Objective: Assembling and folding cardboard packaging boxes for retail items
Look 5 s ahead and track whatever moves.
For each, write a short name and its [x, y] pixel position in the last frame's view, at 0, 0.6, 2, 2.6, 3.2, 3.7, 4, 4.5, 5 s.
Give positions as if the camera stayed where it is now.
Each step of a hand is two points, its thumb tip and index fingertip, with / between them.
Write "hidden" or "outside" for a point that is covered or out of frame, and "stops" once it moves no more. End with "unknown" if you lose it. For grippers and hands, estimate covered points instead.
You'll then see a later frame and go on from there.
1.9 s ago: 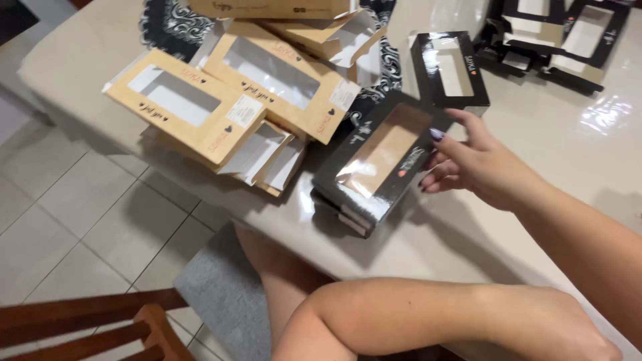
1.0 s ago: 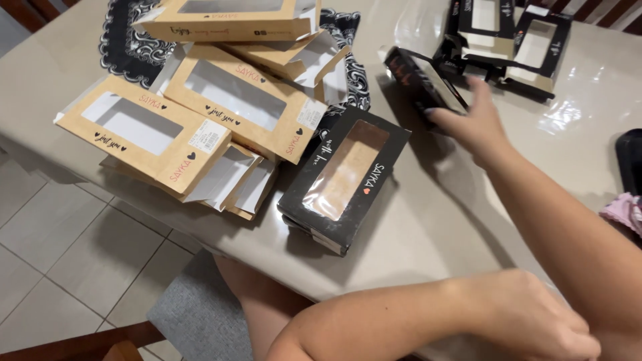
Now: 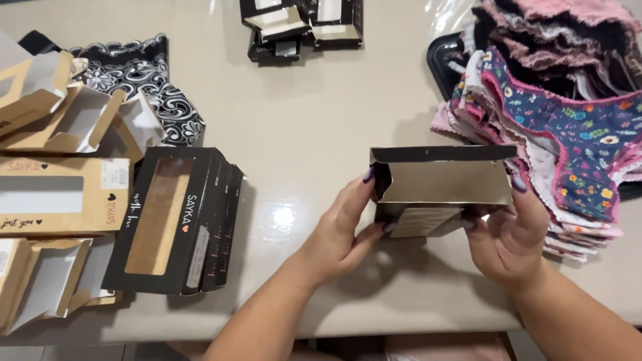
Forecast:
black window box with white interior: [441, 193] [452, 211] [461, 223] [452, 223] [453, 222] [431, 188] [380, 144] [143, 210] [135, 220]
left hand: [376, 222]/[371, 178] [388, 236]/[400, 209] [395, 244]/[412, 236] [398, 249]/[419, 242] [389, 239]/[415, 237] [381, 226]/[381, 212] [412, 302]/[420, 296] [381, 296]/[374, 285] [382, 286]/[390, 285]
right hand: [473, 224]/[509, 188] [494, 227]/[507, 198] [500, 254]/[508, 230] [496, 255]/[501, 237] [498, 252]/[496, 234] [450, 205]/[464, 179] [416, 140]/[407, 132] [174, 205]/[202, 165] [285, 135]/[281, 112]

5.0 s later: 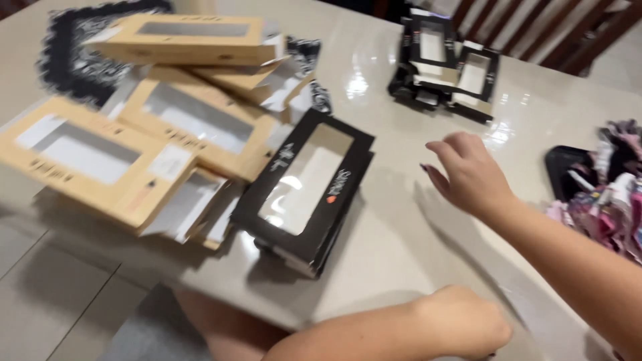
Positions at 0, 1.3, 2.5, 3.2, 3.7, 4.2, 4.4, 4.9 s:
black window box with white interior and barcode label: [475, 77] [479, 79] [518, 313] [612, 328] [641, 335] [618, 304] [609, 297] [607, 296]
left hand: [483, 341]/[483, 344] [484, 277]/[482, 278] [542, 247]/[527, 211] [568, 360]/[617, 340] [571, 316]/[600, 298] [579, 323]/[603, 322] [579, 325]/[595, 328] [574, 317]/[612, 316]
right hand: [429, 165]/[435, 145] [484, 141]/[481, 136] [570, 299]/[583, 233] [616, 311]/[616, 281] outside outside outside [589, 359]/outside

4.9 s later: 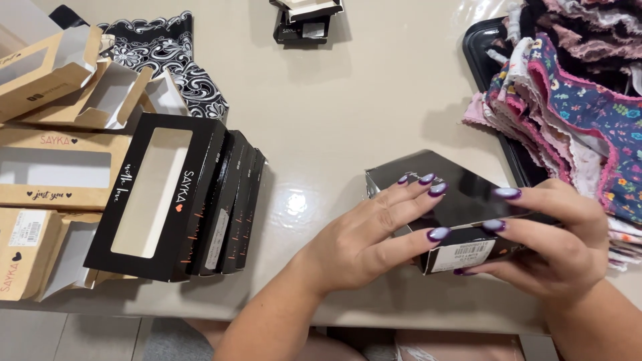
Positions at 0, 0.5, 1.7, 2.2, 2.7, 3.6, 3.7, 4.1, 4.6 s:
black window box with white interior and barcode label: [456, 204] [453, 200] [432, 156] [433, 152] [427, 132] [418, 132] [416, 127] [424, 131] [426, 131]
left hand: [412, 243]/[435, 233] [411, 240]/[432, 240] [392, 214]/[415, 236] [392, 217]/[393, 203] [388, 252]/[395, 192] [414, 265]/[407, 224] [409, 262]/[399, 219] [409, 276]/[399, 224] [400, 275]/[387, 215]
right hand: [469, 265]/[506, 223] [470, 259]/[524, 205] [466, 229]/[503, 204] [474, 224]/[494, 208] [478, 232]/[484, 234] [468, 246]/[473, 249] [466, 245]/[470, 253] [473, 243]/[480, 245] [498, 235]/[493, 254]

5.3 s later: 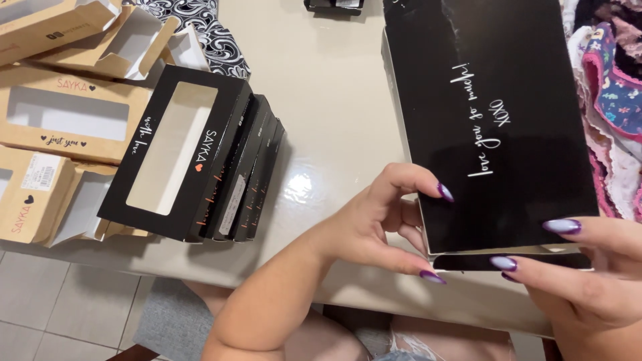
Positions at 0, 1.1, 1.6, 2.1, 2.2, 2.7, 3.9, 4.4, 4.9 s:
black window box with white interior and barcode label: [488, 120] [487, 127] [455, 161] [479, 223] [493, 234] [522, 209] [505, 223] [502, 225] [499, 226]
left hand: [426, 270]/[435, 196] [422, 272]/[442, 195] [441, 201]/[466, 190] [409, 213]/[409, 178] [404, 233]/[406, 172] [406, 230]/[423, 210] [424, 241]/[437, 234] [423, 244]/[434, 233] [417, 248]/[431, 226]
right hand: [532, 248]/[520, 269] [553, 238]/[539, 261] [495, 253]/[511, 255] [515, 286]/[608, 209] [496, 269]/[568, 214] [548, 236]/[616, 218] [535, 247]/[566, 245] [538, 249]/[554, 245] [518, 257]/[557, 258]

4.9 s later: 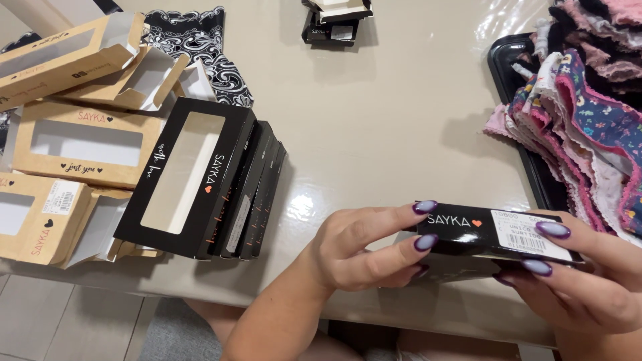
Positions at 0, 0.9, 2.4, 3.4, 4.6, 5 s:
black window box with white interior and barcode label: [490, 241] [504, 260] [496, 259] [489, 273] [487, 261] [479, 235]
left hand: [413, 263]/[424, 242] [437, 277]/[441, 272] [456, 303]/[475, 281] [471, 336]/[465, 301] [441, 324]/[444, 320] [420, 265]/[449, 273]
right hand: [512, 270]/[548, 270] [488, 284]/[513, 288] [492, 277]/[514, 279] [482, 292]/[518, 258] [588, 336]/[544, 289] [521, 295]/[511, 304]

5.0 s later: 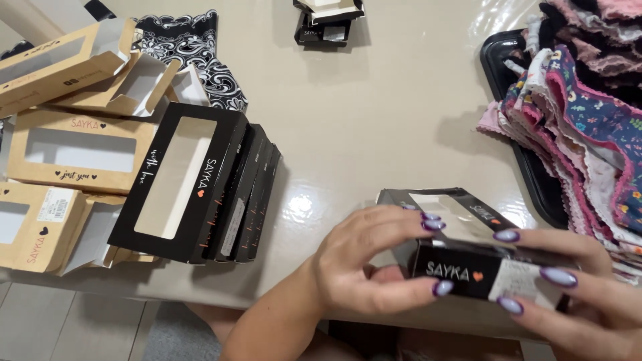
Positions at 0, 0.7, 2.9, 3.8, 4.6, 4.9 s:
black window box with white interior and barcode label: [471, 241] [464, 197] [380, 123] [457, 178] [519, 232] [509, 218]
left hand: [411, 274]/[439, 282] [412, 239]/[426, 243] [386, 182]/[382, 150] [406, 200]/[397, 149] [444, 244]/[455, 231] [430, 231]/[449, 228]
right hand: [517, 300]/[506, 310] [526, 254]/[508, 174] [411, 156]/[406, 123] [491, 209]/[534, 147] [575, 248]/[592, 228] [548, 237]/[547, 225]

